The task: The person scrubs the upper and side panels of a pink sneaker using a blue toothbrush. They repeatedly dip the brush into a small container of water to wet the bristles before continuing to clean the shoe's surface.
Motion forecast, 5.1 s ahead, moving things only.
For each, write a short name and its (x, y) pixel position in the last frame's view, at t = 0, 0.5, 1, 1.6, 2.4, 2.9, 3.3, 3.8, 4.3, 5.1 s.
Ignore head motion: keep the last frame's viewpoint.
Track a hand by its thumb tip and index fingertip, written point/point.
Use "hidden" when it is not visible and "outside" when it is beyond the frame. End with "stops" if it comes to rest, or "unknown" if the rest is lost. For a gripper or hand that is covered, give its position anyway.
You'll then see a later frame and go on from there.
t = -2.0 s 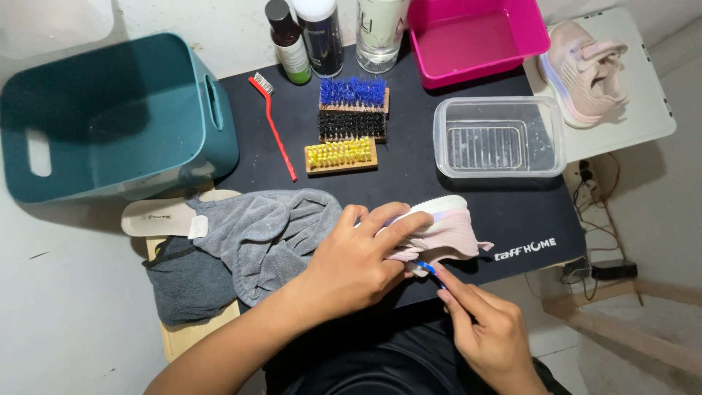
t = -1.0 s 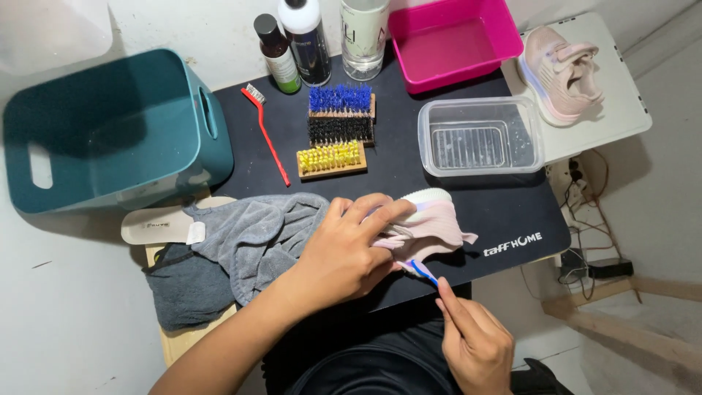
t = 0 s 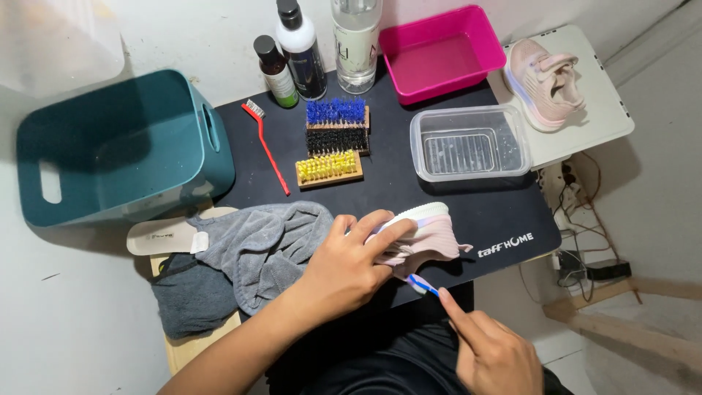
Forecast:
blue toothbrush: (444, 298) (448, 297) (448, 290) (446, 284) (442, 304) (437, 300) (438, 293) (452, 278) (470, 284) (427, 282)
left hand: (392, 257)/(371, 274) (396, 257)/(372, 273) (397, 254)/(372, 271) (411, 267)/(380, 273) (394, 254)/(374, 273) (399, 258)/(373, 272) stops
right hand: (467, 326)/(443, 290) (471, 312)/(448, 288) (470, 304)/(447, 280) (460, 294)/(440, 273) (479, 323)/(438, 293) (477, 318)/(438, 291) (475, 307)/(438, 285) (490, 294)/(451, 272) (515, 318)/(469, 275) (457, 310)/(420, 266)

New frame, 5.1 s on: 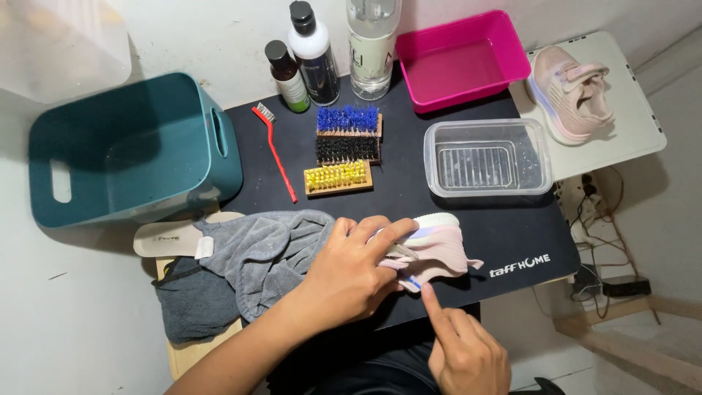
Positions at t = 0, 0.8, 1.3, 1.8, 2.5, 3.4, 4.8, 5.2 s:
blue toothbrush: (433, 302) (436, 304) (450, 298) (463, 297) (454, 302) (468, 293) (453, 300) (450, 299)
left hand: (401, 279)/(375, 280) (409, 278)/(389, 278) (411, 283)/(391, 280) (408, 288)/(387, 284) (408, 287)/(386, 286) (410, 288)/(387, 287) (410, 281)/(389, 284) (412, 283)/(394, 282)
right hand: (463, 333)/(427, 286) (450, 333)/(419, 284) (467, 324)/(442, 278) (477, 322)/(451, 277) (476, 327)/(442, 283) (481, 322)/(455, 276) (473, 326)/(436, 279) (475, 321)/(439, 280)

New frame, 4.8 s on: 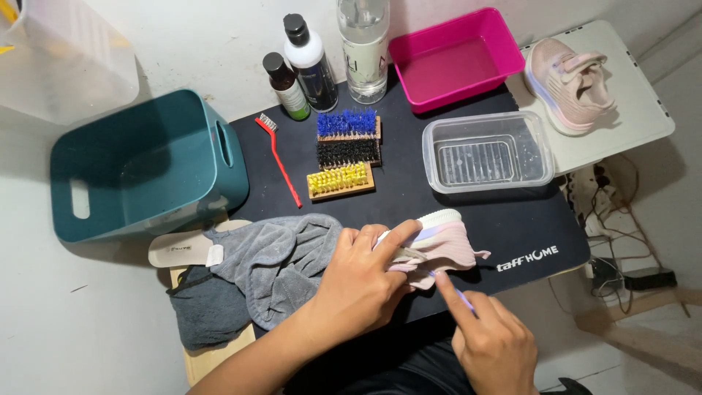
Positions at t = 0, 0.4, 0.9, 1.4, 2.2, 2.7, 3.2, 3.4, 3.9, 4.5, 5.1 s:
pink sneaker with white sole: (419, 248) (419, 249) (422, 251) (424, 262) stops
blue toothbrush: (458, 294) (455, 294) (459, 295) (455, 310) (454, 310) (453, 311) (465, 315) (475, 308) (469, 307) (456, 316) (446, 316)
left hand: (413, 277)/(392, 280) (415, 278)/(397, 278) (415, 278)/(395, 279) (430, 282)/(408, 284) (430, 288)/(406, 286) (424, 281)/(414, 281) (431, 284)/(418, 277) (432, 285)/(404, 285) (431, 286)/(411, 281) (423, 284)/(395, 291) (422, 283)/(404, 286)
right hand: (480, 320)/(439, 274) (482, 315)/(442, 275) (483, 316)/(444, 275) (459, 315)/(444, 289) (454, 313)/(443, 290) (478, 320)/(445, 295) (487, 326)/(455, 298) (487, 316)/(470, 296) (487, 319)/(460, 290) (466, 334)/(459, 308) (452, 332)/(442, 306)

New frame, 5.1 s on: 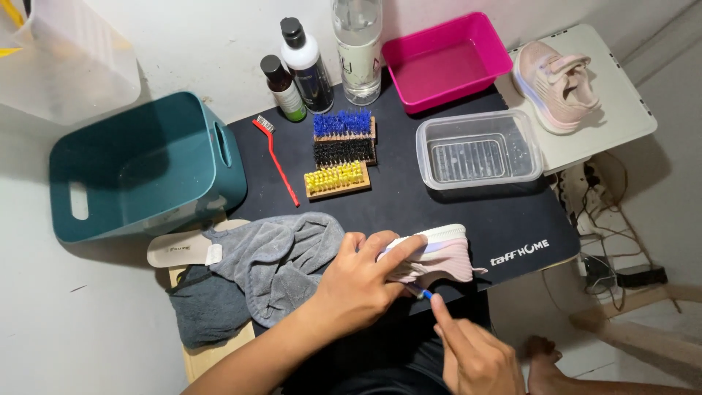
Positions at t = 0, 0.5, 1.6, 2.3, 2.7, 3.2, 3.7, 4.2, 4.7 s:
pink sneaker with white sole: (419, 257) (418, 254) (409, 246) (380, 228) stops
blue toothbrush: (439, 306) (448, 302) (466, 310) (520, 236) (505, 236) (522, 179) (506, 187) (510, 183) (520, 178)
clear plastic container: (478, 150) (478, 150) (478, 150) (478, 150) (479, 145) (488, 151) (496, 147) (496, 148) (482, 147)
left hand: (415, 273)/(398, 278) (402, 267)/(384, 283) (416, 282)/(389, 274) (399, 180)/(394, 143) (439, 131)/(428, 117) (446, 137)/(446, 116) (454, 136)/(458, 115) (454, 137)/(459, 116) (438, 140)/(436, 120)
right hand: (446, 322)/(435, 296) (456, 323)/(448, 292) (472, 330)/(467, 297) (521, 243)/(524, 217) (506, 242)/(507, 217) (537, 193)/(533, 178) (536, 213)/(513, 183) (522, 195)/(519, 179) (526, 185)/(530, 183)

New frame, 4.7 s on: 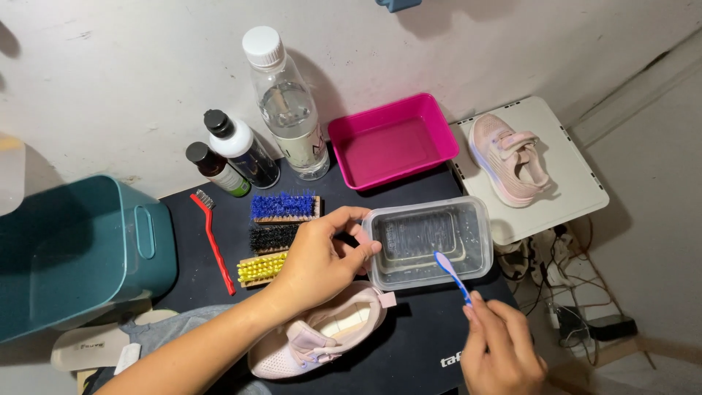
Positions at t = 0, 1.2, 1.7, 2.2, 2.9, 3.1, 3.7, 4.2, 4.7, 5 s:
pink sneaker with white sole: (318, 331) (318, 324) (329, 355) (348, 349) (291, 377) (271, 394) (301, 337) (307, 348) (318, 353) (314, 351)
blue toothbrush: (463, 290) (449, 311) outside (430, 391) outside outside outside outside hidden hidden
clear plastic container: (428, 244) (412, 221) stops
left hand: (374, 247)/(374, 222) (346, 361)/(329, 354) outside outside outside/(280, 388) outside/(273, 375) outside/(300, 303) outside/(295, 331) outside/(314, 330) outside/(312, 332)
right hand: (470, 299)/(474, 298) (447, 316)/(451, 306) outside (413, 389)/(414, 387) outside outside outside/(367, 384) outside outside outside

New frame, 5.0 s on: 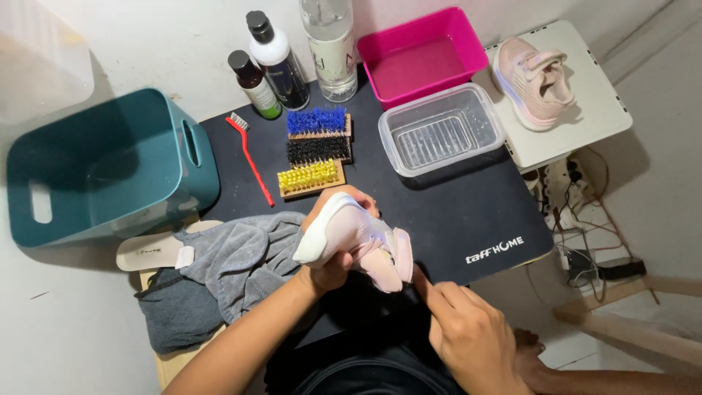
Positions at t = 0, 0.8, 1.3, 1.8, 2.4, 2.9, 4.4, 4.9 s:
pink sneaker with white sole: (355, 239) (352, 231) (354, 236) (352, 240) (340, 245) (341, 249) (353, 257) (357, 255)
blue toothbrush: hidden (407, 300) (429, 294) (422, 277) (398, 292) (415, 293) hidden hidden
left hand: (348, 258)/(362, 201) (343, 249)/(357, 195) (346, 253)/(362, 201) (341, 258)/(364, 202) (326, 266)/(356, 208) (326, 268)/(358, 209) (340, 279)/(367, 214) (343, 277)/(370, 210)
right hand: (437, 299)/(434, 305) (441, 322)/(409, 288) (446, 309)/(441, 306) (428, 284)/(429, 282) (413, 308)/(421, 319) (417, 304)/(429, 319) (418, 303)/(421, 304) (416, 297)/(412, 299)

